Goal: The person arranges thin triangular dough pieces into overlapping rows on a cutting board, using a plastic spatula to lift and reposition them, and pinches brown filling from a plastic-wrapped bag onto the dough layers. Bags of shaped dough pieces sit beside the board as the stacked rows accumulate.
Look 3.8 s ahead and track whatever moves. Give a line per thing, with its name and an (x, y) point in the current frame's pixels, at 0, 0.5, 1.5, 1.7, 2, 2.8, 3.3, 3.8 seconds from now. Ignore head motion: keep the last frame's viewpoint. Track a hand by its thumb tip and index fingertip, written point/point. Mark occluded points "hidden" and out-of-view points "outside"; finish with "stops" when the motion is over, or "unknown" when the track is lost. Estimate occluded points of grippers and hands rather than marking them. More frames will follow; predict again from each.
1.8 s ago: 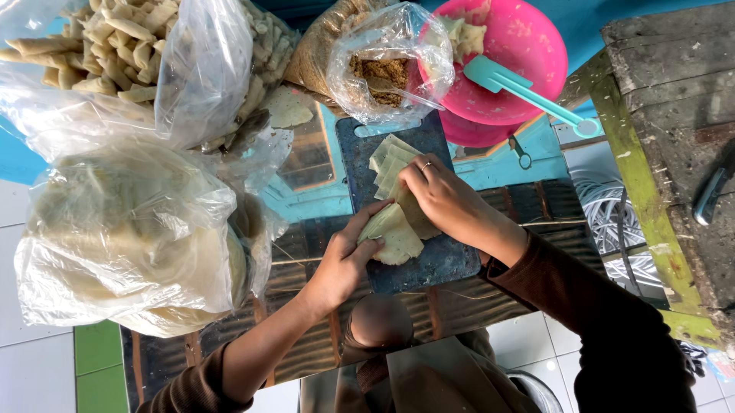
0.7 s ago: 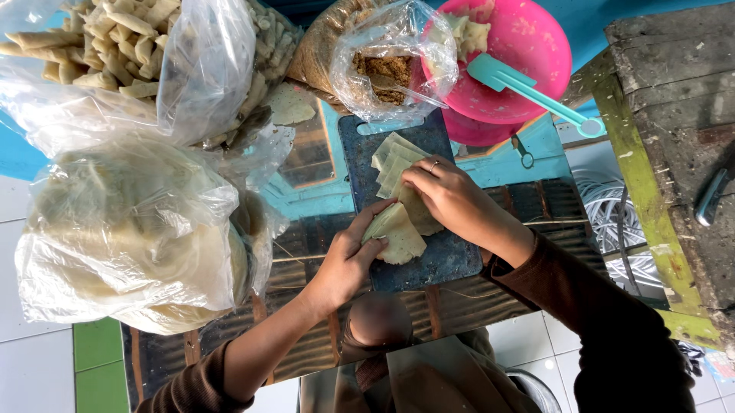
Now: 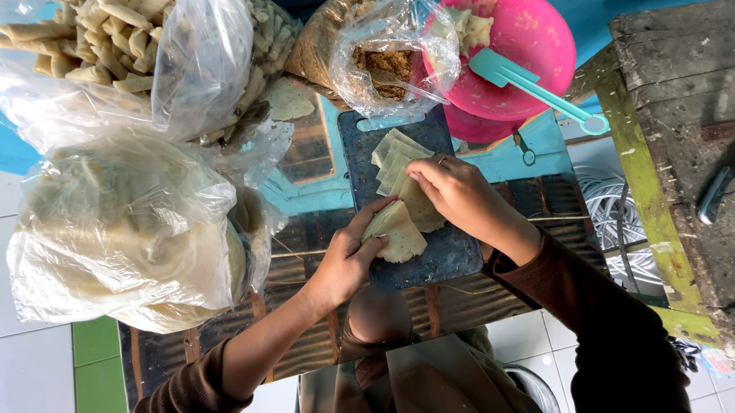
stack of triangular dough wrappers: (395, 233) (398, 234) (377, 217) (373, 207) (376, 211) (380, 218) (395, 234) (382, 220)
torn dough wrapper: hidden hidden hidden hidden hidden (384, 215) (413, 196) (441, 170)
left hand: (382, 242)/(395, 199) (385, 242)/(397, 197) (359, 233)/(363, 181) (350, 229)/(347, 171) (356, 229)/(351, 168) (388, 236)/(369, 175) (372, 246)/(378, 181) (352, 221)/(363, 171)
right hand: (415, 179)/(414, 170) (419, 174)/(417, 165) (512, 141)/(511, 134) (518, 116)/(508, 119) (393, 241)/(390, 220) (410, 223)/(404, 219) (435, 170)/(424, 170) (458, 146)/(447, 146)

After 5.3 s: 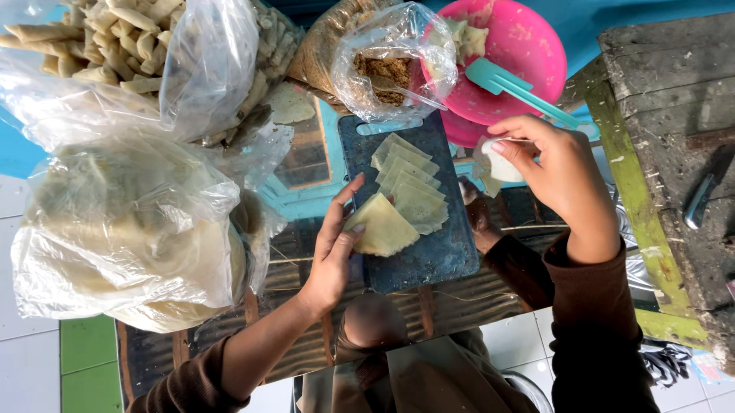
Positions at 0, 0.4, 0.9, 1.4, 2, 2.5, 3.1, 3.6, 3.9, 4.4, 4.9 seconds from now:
stack of triangular dough wrappers: (380, 227) (359, 211) (377, 214) (377, 215) (378, 216) (387, 230) (359, 209) stops
torn dough wrapper: (503, 159) (511, 146) (487, 168) stops
thin triangular dough wrapper: hidden hidden hidden hidden hidden (400, 212) (443, 171) (413, 213) stops
left hand: (359, 230)/(361, 178) (337, 222)/(326, 167) (353, 223)/(338, 168) (346, 229)/(354, 174) (347, 231)/(356, 177) (381, 240)/(360, 176) (343, 229)/(315, 168) stops
right hand: (494, 148)/(496, 133) (511, 135)/(509, 115) (426, 193)/(428, 187) (389, 245)/(387, 233) (389, 244)/(391, 236) (412, 205)/(405, 207) (450, 171)/(444, 158) (438, 237)/(414, 229) (424, 236)/(408, 222) (433, 234)/(408, 222) (423, 211)/(428, 200)

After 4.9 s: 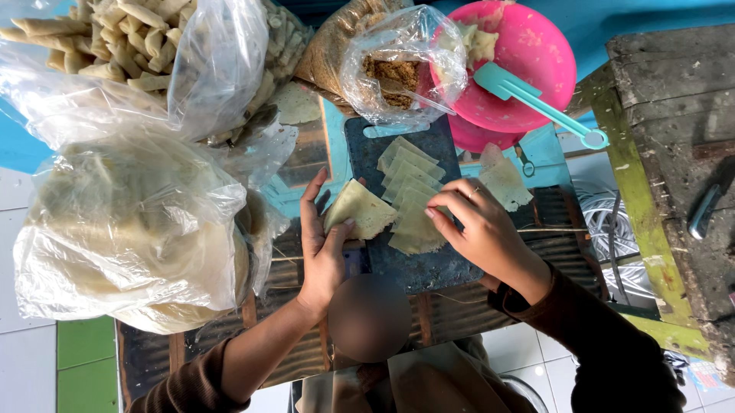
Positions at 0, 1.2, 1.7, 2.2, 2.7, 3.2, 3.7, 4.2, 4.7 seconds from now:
stack of triangular dough wrappers: (359, 211) (362, 210) (386, 220) (392, 227) (378, 223) (363, 211) (370, 212) (378, 218) (390, 235)
thin triangular dough wrapper: hidden hidden hidden (399, 242) (443, 180) (420, 234) (426, 248) stops
left hand: (346, 226)/(322, 170) (349, 228)/(326, 171) (357, 236)/(355, 179) (402, 254)/(374, 182) (361, 239)/(345, 177) (346, 230)/(327, 173) (346, 229)/(331, 174) (356, 229)/(348, 175) (378, 245)/(365, 180)
right hand: (427, 216)/(433, 205) (428, 216)/(435, 208) (404, 255)/(406, 236) (423, 234)/(421, 228) (453, 193)/(447, 178) (441, 254)/(416, 244) (433, 224)/(429, 213) (393, 238)/(391, 228) (431, 195)/(420, 193)

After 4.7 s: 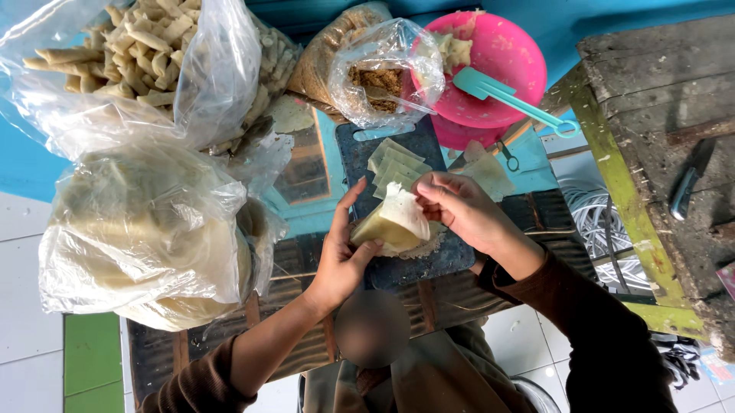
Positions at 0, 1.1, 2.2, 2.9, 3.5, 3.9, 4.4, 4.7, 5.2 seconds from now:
stack of triangular dough wrappers: (386, 233) (357, 208) (375, 227) (356, 210) (346, 202) (336, 192) (333, 194) (323, 193) (323, 193)
turquoise plastic spatula: (511, 101) (511, 101) (511, 101) (511, 101) (511, 101) (511, 101) (493, 99) (501, 98) (511, 61)
thin triangular dough wrapper: (403, 211) (416, 243) (414, 238) stops
thin triangular dough wrapper: hidden hidden (393, 219) (410, 252) (417, 260) stops
left hand: (375, 243)/(359, 181) (349, 210)/(325, 169) (385, 231)/(354, 175) (347, 213)/(320, 171) (337, 201)/(313, 167) (324, 195)/(309, 153) (339, 216)/(340, 185) (342, 216)/(346, 192) (347, 217)/(353, 197)
right hand: (423, 192)/(412, 192) (418, 282)/(412, 259) (407, 206)/(403, 204) (426, 277)/(413, 251) (428, 262)/(418, 236) (500, 57)/(503, 48) (485, 108)/(499, 96) (491, 107)/(512, 96) (509, 62)/(510, 56)

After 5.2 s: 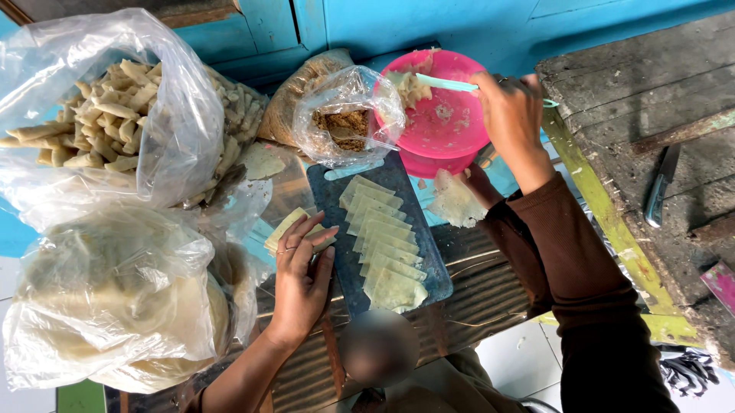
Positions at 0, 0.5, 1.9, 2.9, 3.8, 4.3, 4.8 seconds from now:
turquoise plastic spatula: (473, 88) (468, 102) (453, 246) (439, 235) (405, 191) (411, 178) (423, 179)
left hand: (330, 252)/(333, 232) (331, 252)/(334, 232) (392, 289)/(370, 220) (392, 291)/(381, 274) (388, 282)/(374, 264) stops
right hand: (473, 88)/(473, 83) (461, 95)/(465, 84) (465, 244)/(466, 229) (457, 232)/(459, 227) (427, 219)/(415, 201) (425, 189)/(425, 195) (444, 176)/(439, 172)

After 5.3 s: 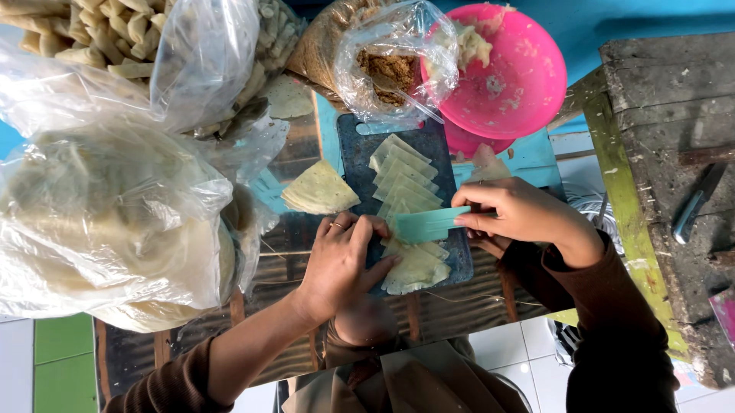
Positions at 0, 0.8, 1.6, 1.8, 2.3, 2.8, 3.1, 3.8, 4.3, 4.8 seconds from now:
turquoise plastic spatula: (455, 217) (456, 178) (444, 150) (453, 135) (460, 136) (458, 126) (441, 145) (441, 141) (464, 162) (454, 168)
left hand: (395, 260)/(381, 231) (397, 249)/(380, 221) (395, 238)/(391, 196) (395, 230)/(391, 192) (394, 221)/(382, 172) (393, 224)/(379, 174) (394, 224)/(380, 174) (394, 226)/(380, 175) (395, 224)/(381, 174) (388, 216)/(381, 173)
right hand: (460, 224)/(461, 214) (459, 179)/(455, 167) (448, 155)/(448, 141) (454, 136)/(455, 119) (455, 139)/(459, 123) (455, 129)/(459, 114) (436, 142)/(437, 135) (437, 141)/(445, 131) (465, 162)/(470, 151) (453, 168)/(463, 161)

